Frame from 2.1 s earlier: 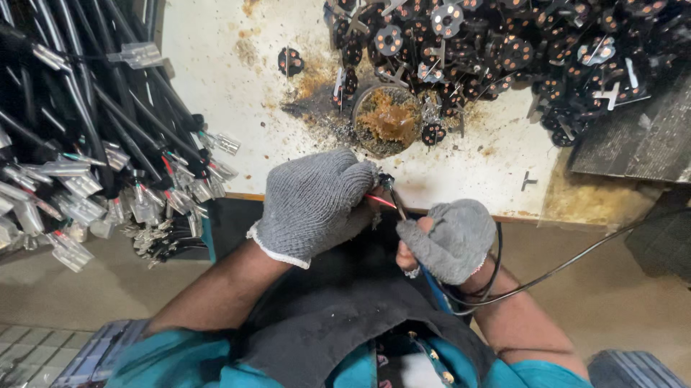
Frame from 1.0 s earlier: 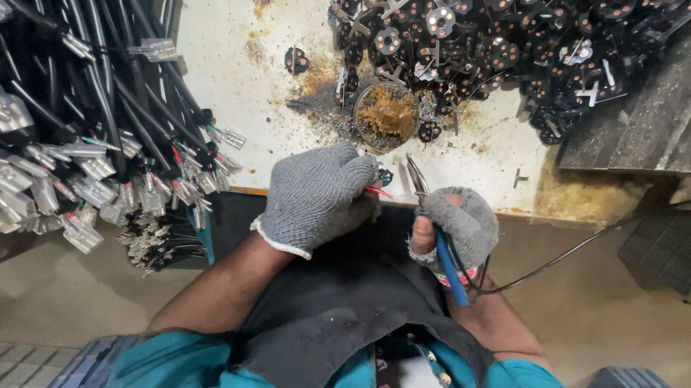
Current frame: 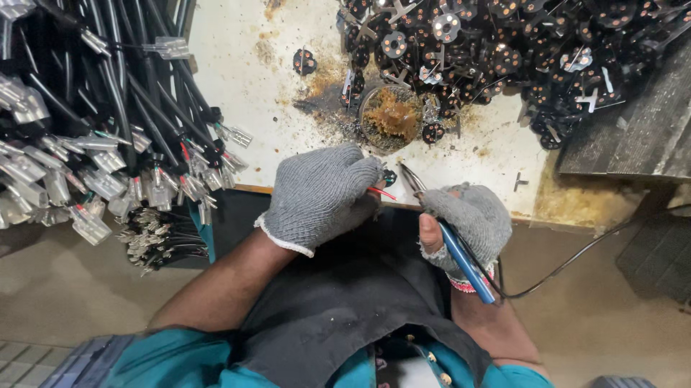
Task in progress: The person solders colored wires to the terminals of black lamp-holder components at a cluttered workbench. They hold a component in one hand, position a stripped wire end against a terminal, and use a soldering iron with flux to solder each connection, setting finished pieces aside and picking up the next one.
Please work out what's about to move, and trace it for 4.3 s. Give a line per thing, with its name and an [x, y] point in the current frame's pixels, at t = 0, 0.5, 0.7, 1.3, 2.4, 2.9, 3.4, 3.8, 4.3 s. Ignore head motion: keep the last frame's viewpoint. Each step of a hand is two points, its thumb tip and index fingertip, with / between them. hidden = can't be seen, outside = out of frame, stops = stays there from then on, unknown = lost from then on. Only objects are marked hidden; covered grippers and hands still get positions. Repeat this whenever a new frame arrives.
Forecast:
blue-handled soldering iron: [445, 232] [444, 229] [448, 233] [444, 239] [449, 215] [460, 210] [459, 214] [457, 219] [454, 220]
black cable with colored wires: [371, 190] [374, 189] [375, 189] [374, 187] [366, 208] [361, 209] [368, 207] [364, 206] [364, 212]
round black lamp-holder component: [388, 178] [389, 177] [390, 177] [390, 176] [383, 187] [395, 186] [395, 191] [393, 183] [383, 169]
left hand: [374, 198]/[372, 178] [372, 199]/[377, 175] [373, 202]/[372, 179] [372, 196]/[371, 176] [366, 214]/[360, 208] [377, 225]/[369, 203] [376, 217]/[377, 206] [377, 214]/[375, 207] [375, 227]/[375, 216]
right hand: [420, 212]/[428, 195] [416, 218]/[431, 198] [422, 218]/[435, 203] [415, 215]/[427, 209] [391, 219]/[397, 207] [392, 212]/[403, 202] [393, 213]/[401, 207] [392, 217]/[399, 210] [392, 223]/[398, 214]

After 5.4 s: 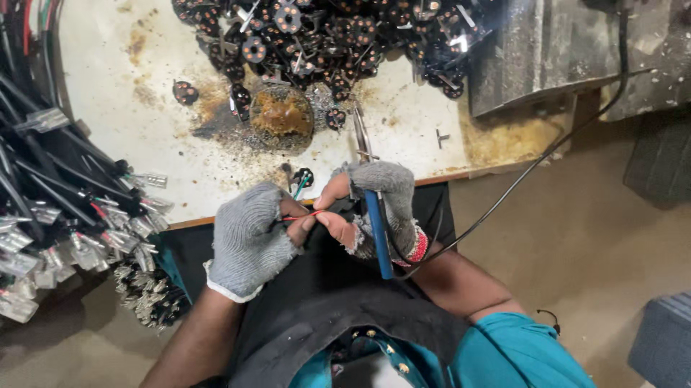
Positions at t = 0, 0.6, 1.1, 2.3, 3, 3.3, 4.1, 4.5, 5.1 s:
blue-handled soldering iron: [371, 196] [378, 197] [326, 219] [396, 172] [386, 176] [386, 192] [361, 189] [365, 192] [391, 221]
black cable with colored wires: [289, 218] [296, 219] [258, 201] [231, 153] [245, 144] [262, 230] [298, 191] [301, 187] [302, 184]
round black lamp-holder component: [303, 178] [309, 177] hidden [232, 109] [239, 99] [284, 194] [308, 180] stops
left hand: [312, 220]/[299, 220] [312, 224]/[299, 224] [276, 199]/[262, 199] [254, 154]/[237, 155] [267, 142]/[249, 140] [277, 254]/[262, 240] [303, 215]/[288, 193] [308, 205]/[291, 196] [309, 192]/[294, 184]
right hand: [321, 210]/[326, 204] [325, 218]/[331, 215] [288, 213]/[295, 177] [341, 166]/[346, 161] [340, 171]/[359, 162] [327, 191]/[339, 177] [317, 191]/[317, 169] [329, 187]/[321, 165] [363, 227]/[369, 200]

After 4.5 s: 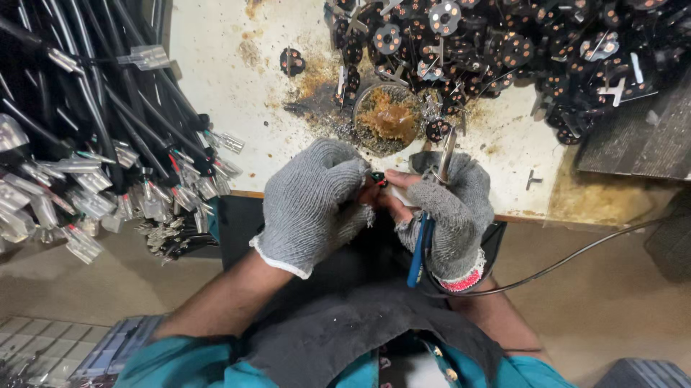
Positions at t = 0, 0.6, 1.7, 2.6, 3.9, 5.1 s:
blue-handled soldering iron: [431, 210] [449, 249] [442, 254] [427, 251] [448, 195] [442, 204]
round black lamp-holder component: [437, 130] [437, 130] [437, 130] [437, 130] [405, 162] [402, 165]
left hand: [367, 205]/[357, 193] [373, 193]/[363, 183] [375, 195]/[369, 180] [378, 194]/[371, 175] [373, 193]/[362, 185] unknown
right hand: [393, 192]/[395, 170] [420, 247]/[430, 218] [418, 237]/[419, 222] [409, 239]/[408, 237] [409, 163]/[416, 166] [425, 176]/[428, 173]

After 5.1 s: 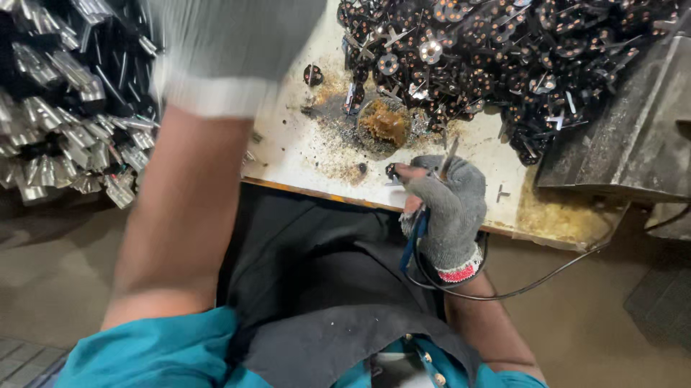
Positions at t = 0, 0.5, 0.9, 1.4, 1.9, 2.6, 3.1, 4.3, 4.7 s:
blue-handled soldering iron: [425, 208] [423, 210] [423, 214] [459, 235] [418, 249] [443, 239] [443, 229] [455, 209] [428, 216]
round black lamp-holder component: [393, 170] [385, 178] [384, 186] stops
black cable with colored wires: hidden hidden hidden [314, 246] [357, 239] [357, 245] [353, 225] [332, 158] [337, 145]
right hand: [412, 184]/[415, 179] [392, 193]/[404, 196] [386, 198]/[399, 195] [396, 231]/[411, 224] [371, 245]/[375, 237] [381, 250]/[384, 241] [385, 231]/[398, 221] [409, 188]/[420, 188] [393, 196]/[408, 200]

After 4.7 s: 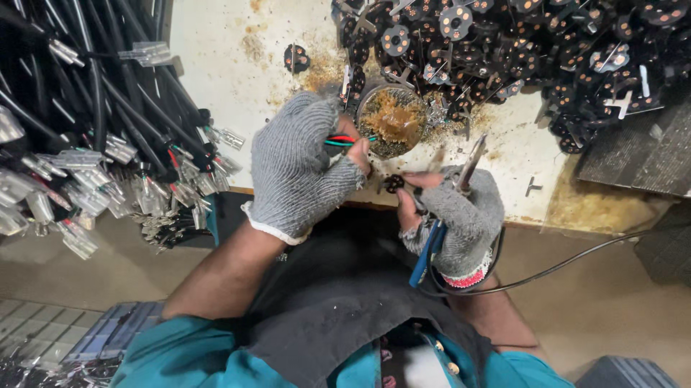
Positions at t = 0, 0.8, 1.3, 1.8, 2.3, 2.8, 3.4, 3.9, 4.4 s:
blue-handled soldering iron: [445, 216] [456, 225] [445, 256] [437, 253] [424, 253] [442, 261] [422, 260] [423, 261] [473, 225]
black cable with colored wires: [335, 140] [340, 198] [374, 202] [377, 203] [381, 203] stops
left hand: [367, 145]/[347, 142] [362, 209]/[358, 197] [373, 208]/[365, 195] [374, 209]/[367, 194] [375, 208]/[370, 190] [375, 208]/[368, 193] [375, 210]/[367, 193] [374, 208]/[366, 192] [377, 204]/[366, 192]
right hand: [403, 191]/[422, 199] [401, 245]/[420, 196] [415, 242]/[426, 227] [412, 243]/[413, 225] [404, 234]/[415, 251] [419, 245]/[421, 229] [398, 237]/[413, 258] [400, 236]/[413, 256] [421, 223]/[419, 209]

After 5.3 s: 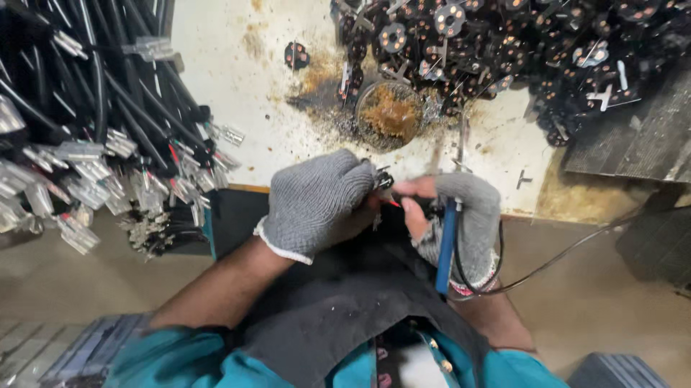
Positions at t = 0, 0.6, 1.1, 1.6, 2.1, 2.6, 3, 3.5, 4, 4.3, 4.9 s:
blue-handled soldering iron: [451, 207] [463, 214] [472, 217] [458, 222] [457, 221] [453, 228] [473, 196] [467, 201] [458, 197] [451, 207] [414, 206]
round black lamp-holder component: [383, 180] [384, 181] [380, 163] [386, 161] [384, 161] [375, 163] [333, 61] [337, 64] [332, 63] [373, 183] [374, 192]
black cable with colored wires: [384, 198] [380, 198] [367, 199] [372, 205] [373, 207] [368, 209] [327, 116] [333, 122] [327, 123] [335, 214] [358, 202]
left hand: [374, 201]/[365, 188] [375, 206]/[370, 184] [373, 210]/[371, 199] [372, 222]/[375, 202] [375, 221]/[375, 206] [372, 232]/[373, 215] [345, 123]/[333, 117] [353, 127]/[338, 123] [352, 128]/[336, 124] [348, 240]/[338, 230] [350, 224]/[350, 208]
right hand: [411, 193]/[426, 185] [403, 204]/[420, 190] [411, 208]/[417, 198] [400, 204]/[401, 204] [401, 207]/[406, 209] [395, 214]/[400, 210] [420, 168]/[453, 163] [413, 173]/[421, 173] [409, 170]/[415, 168] [390, 198]/[407, 173] [384, 202]/[378, 186]

